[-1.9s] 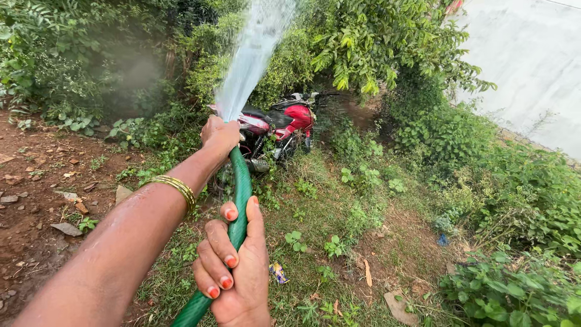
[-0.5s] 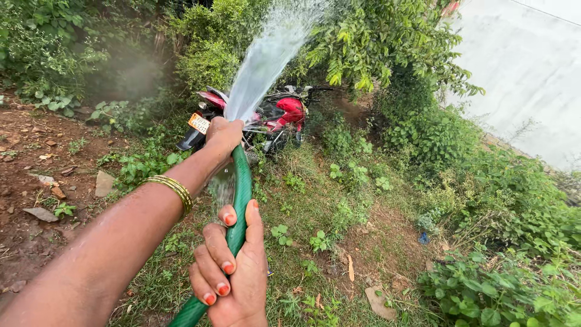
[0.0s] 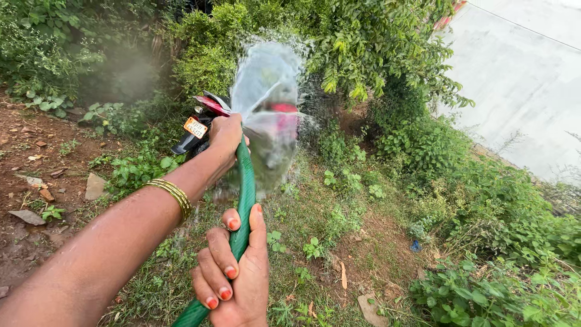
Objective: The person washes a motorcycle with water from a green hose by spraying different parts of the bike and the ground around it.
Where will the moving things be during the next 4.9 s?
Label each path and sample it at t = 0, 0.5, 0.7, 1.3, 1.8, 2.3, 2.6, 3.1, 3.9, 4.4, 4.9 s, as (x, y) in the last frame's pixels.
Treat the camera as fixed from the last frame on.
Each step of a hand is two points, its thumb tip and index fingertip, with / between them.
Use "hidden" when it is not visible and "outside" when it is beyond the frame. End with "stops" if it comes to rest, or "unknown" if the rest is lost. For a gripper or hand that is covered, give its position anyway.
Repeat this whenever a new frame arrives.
green garden hose: (245, 211) (250, 204) (250, 203) (252, 211) (249, 212) (251, 207) (251, 201) (247, 212) (234, 245) (220, 230) (218, 218)
left hand: (239, 118)/(242, 129) (239, 109)/(244, 122) (241, 108)/(245, 122) (247, 113)/(253, 123) (250, 116)/(251, 125) (255, 107)/(256, 119) (258, 99)/(256, 106) (261, 99)/(254, 107) (269, 118)/(264, 121) (251, 91)/(257, 110) (255, 93)/(261, 107)
right hand: (261, 208)/(232, 223) (264, 211)/(234, 226) (263, 213)/(232, 230) (262, 219)/(233, 237) (263, 221)/(233, 241) (267, 220)/(237, 239) (264, 213)/(238, 231) (262, 206)/(234, 206) (265, 131)/(267, 119) (258, 113)/(258, 106) (262, 100)/(256, 97)

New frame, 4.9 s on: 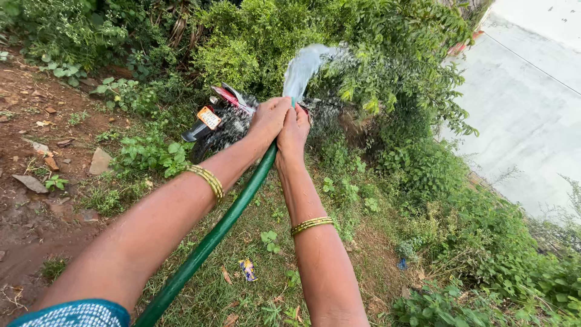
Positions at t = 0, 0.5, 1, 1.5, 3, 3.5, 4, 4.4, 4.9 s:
green garden hose: (227, 221) (258, 222) (274, 224) (274, 231) (232, 223) (233, 227) (223, 243) (230, 236) (236, 228)
left hand: (285, 99)/(288, 113) (297, 182)/(289, 153) (258, 261)/(258, 223) (253, 273)/(255, 231) (190, 289)/(195, 253) unknown
right hand: (290, 106)/(284, 102) (323, 104)/(319, 108) (321, 117)/(317, 122) (322, 119)/(318, 124) (273, 141)/(276, 141) (262, 166)/(262, 165) (252, 181)/(252, 181) (271, 155)/(271, 157) (282, 138)/(282, 142)

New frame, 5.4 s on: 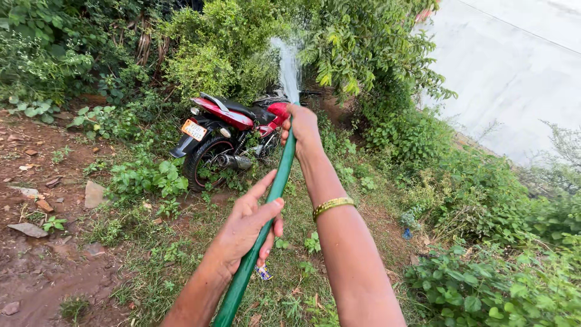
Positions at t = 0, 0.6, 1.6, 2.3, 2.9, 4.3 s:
green garden hose: (265, 218) (254, 220) (246, 234) (244, 250) stops
left hand: (282, 202)/(277, 172) (265, 215)/(260, 189) (251, 226)/(250, 199) (262, 215)/(262, 182) (261, 218)/(261, 185) (259, 221)/(258, 190)
right hand: (291, 104)/(288, 110) (280, 125)/(281, 129) (267, 140)/(273, 136) (273, 126)/(279, 123) (272, 130)/(278, 128) (274, 131)/(274, 134)

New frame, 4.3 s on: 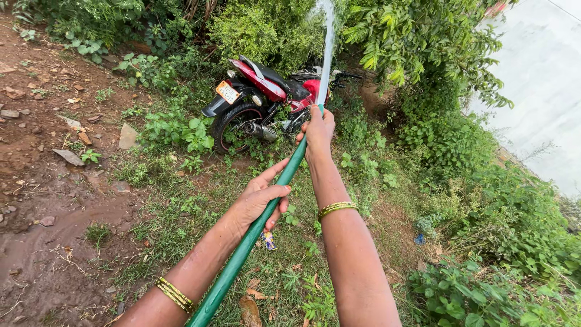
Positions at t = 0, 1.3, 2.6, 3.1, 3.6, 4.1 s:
green garden hose: (263, 216) (273, 200) (272, 200) (275, 199) (273, 206) (280, 202)
right hand: (315, 106)/(314, 109) (309, 109)/(311, 111) (312, 108)/(313, 110) (316, 108)/(316, 111) (320, 111)/(319, 114) (327, 114)/(326, 116)

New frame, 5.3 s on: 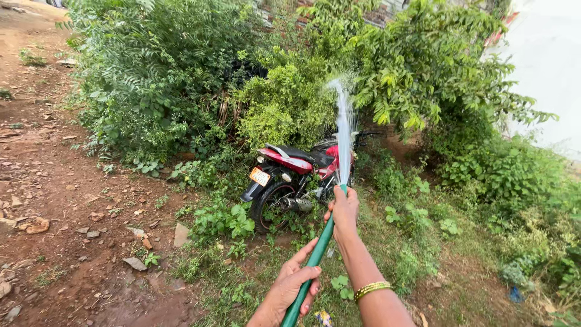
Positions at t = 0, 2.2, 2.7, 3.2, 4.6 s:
green garden hose: (317, 254) (328, 220) (314, 215) (315, 240) (305, 274)
right hand: (336, 186)/(336, 188) (326, 205)/(325, 206) (317, 194)/(315, 197) (321, 198)/(320, 201) (330, 199)/(330, 203)

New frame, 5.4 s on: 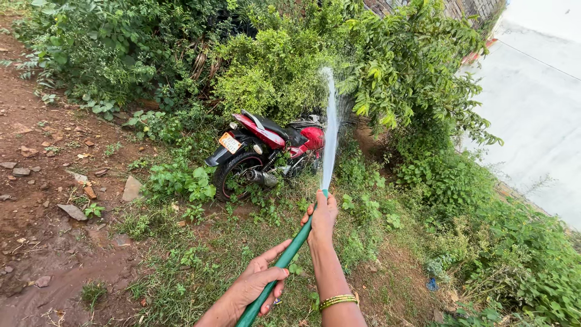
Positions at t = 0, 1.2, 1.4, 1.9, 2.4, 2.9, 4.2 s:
green garden hose: (287, 257) (288, 241) (292, 246) (287, 263) (291, 255) (290, 254) (277, 278)
left hand: (286, 271)/(290, 242) (300, 240)/(298, 210) (298, 248)/(298, 221) (299, 258)/(301, 229) (296, 265)/(296, 235) (297, 259)/(298, 231) (297, 261)/(302, 229)
right hand: (321, 191)/(319, 194) (322, 158)/(321, 160) (323, 171)/(322, 175) (326, 181)/(325, 183) (319, 185)/(317, 186) (323, 184)/(322, 187) (326, 181)/(324, 184)

